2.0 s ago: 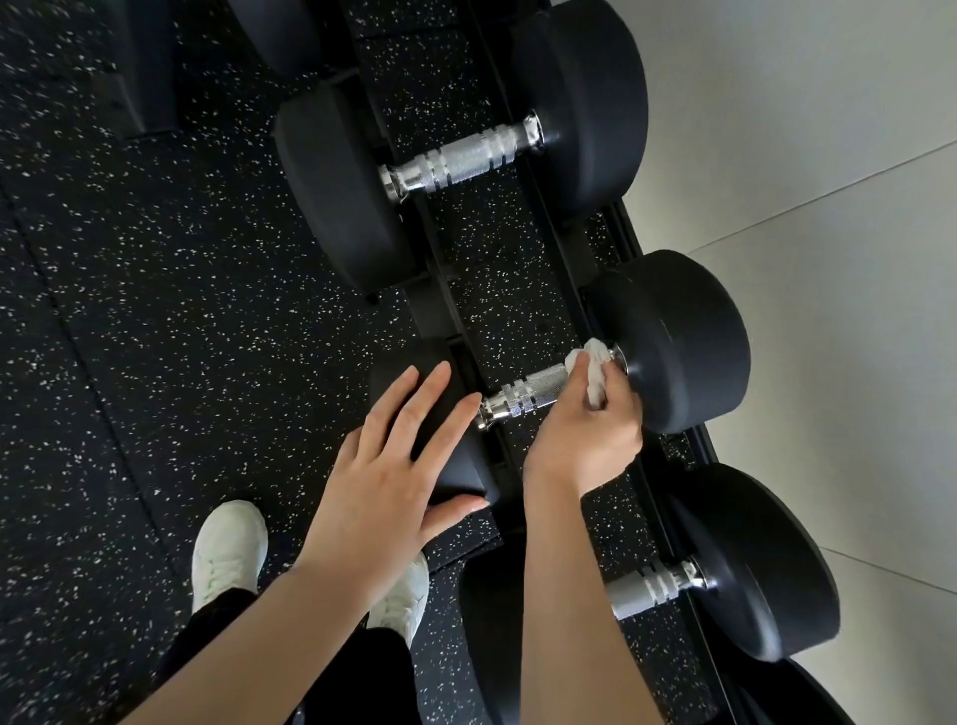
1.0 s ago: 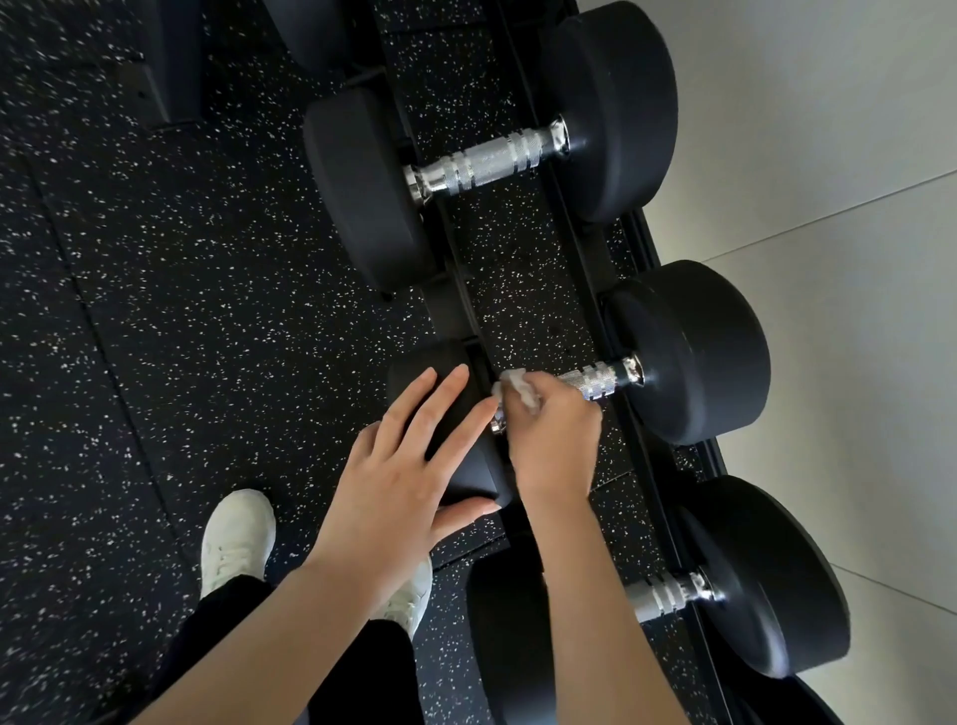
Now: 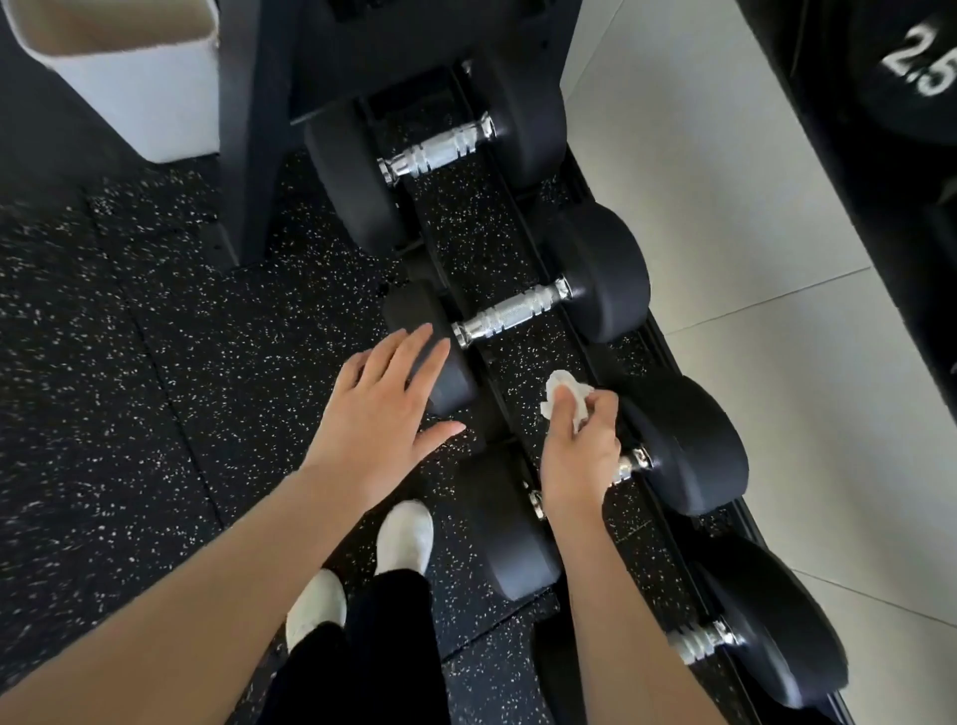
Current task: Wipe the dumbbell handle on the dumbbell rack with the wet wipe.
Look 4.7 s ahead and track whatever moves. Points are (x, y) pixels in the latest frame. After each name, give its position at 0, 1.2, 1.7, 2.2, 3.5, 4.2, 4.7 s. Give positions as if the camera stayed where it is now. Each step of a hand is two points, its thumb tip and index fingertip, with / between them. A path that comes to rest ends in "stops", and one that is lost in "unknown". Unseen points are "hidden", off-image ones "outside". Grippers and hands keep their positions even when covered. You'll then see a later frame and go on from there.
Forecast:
white wet wipe: (564, 396) (476, 330) (482, 346) (550, 319) (488, 346) (480, 324) (485, 307)
left hand: (455, 424)/(430, 350) (460, 375)/(433, 298) stops
right hand: (568, 385)/(576, 397) (474, 327)/(481, 335) (466, 344)/(471, 346) (543, 309)/(551, 307) (484, 353)/(480, 339) (462, 323)/(470, 311) (486, 284)/(491, 292)

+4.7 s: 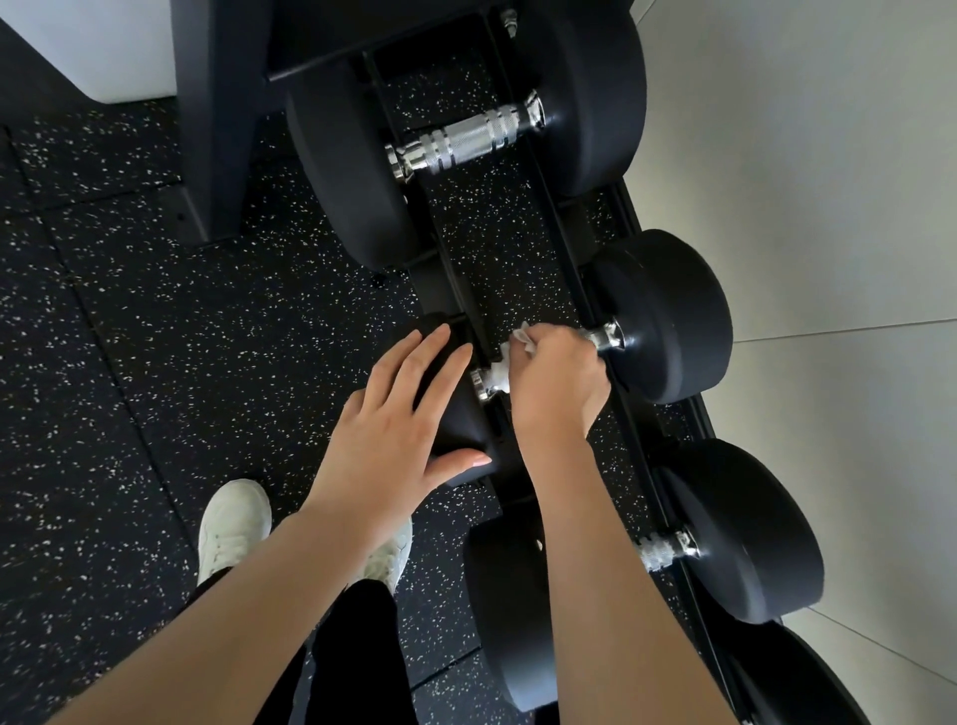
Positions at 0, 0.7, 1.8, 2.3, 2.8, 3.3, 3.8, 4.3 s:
white wet wipe: (516, 351) (565, 336) (500, 152) (539, 117) (455, 144) (431, 177) (444, 168) (466, 168)
left hand: (488, 449)/(456, 347) (487, 448)/(458, 347) (372, 187)/(365, 90) (377, 181)/(366, 86) (376, 199)/(369, 95) stops
right hand: (521, 325)/(523, 330) (578, 314)/(577, 315) (508, 140)/(518, 143) (529, 109)/(535, 125) (444, 144)/(450, 162) (408, 176)/(415, 181) (441, 175)/(439, 162) (460, 168)/(468, 161)

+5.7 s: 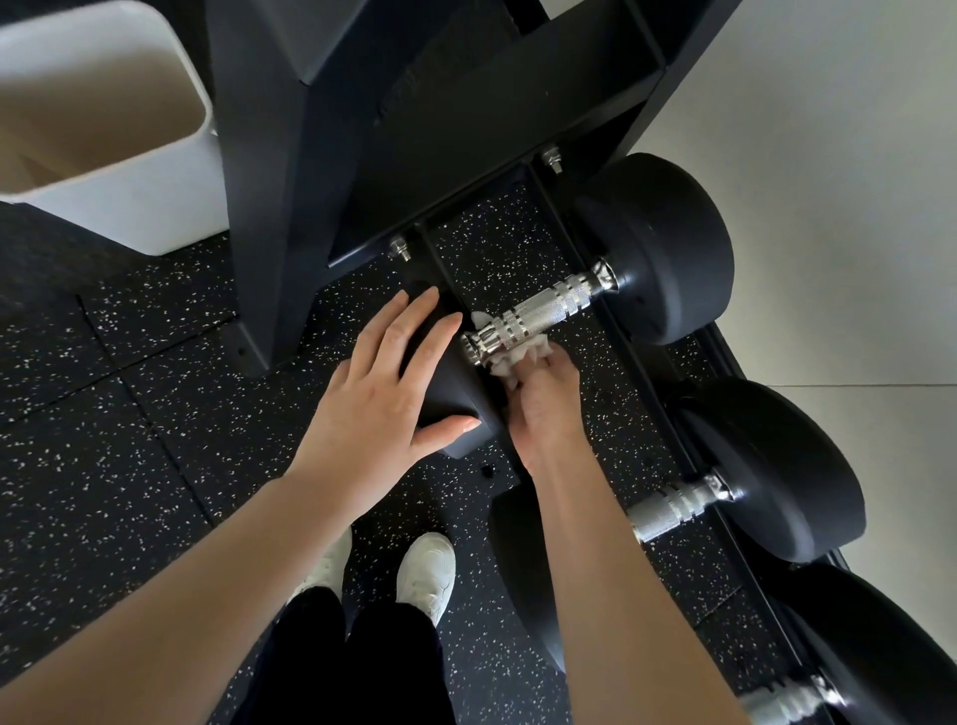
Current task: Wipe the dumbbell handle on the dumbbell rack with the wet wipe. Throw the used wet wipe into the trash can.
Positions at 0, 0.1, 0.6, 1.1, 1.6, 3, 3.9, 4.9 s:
white wet wipe: (513, 350) (514, 351) (518, 377) (587, 275) (503, 286) (530, 370) outside hidden
right hand: (508, 350)/(506, 338) (502, 354)/(510, 341) (504, 391)/(512, 370) (588, 286)/(593, 263) (512, 279)/(514, 266) (528, 365)/(524, 368) unknown

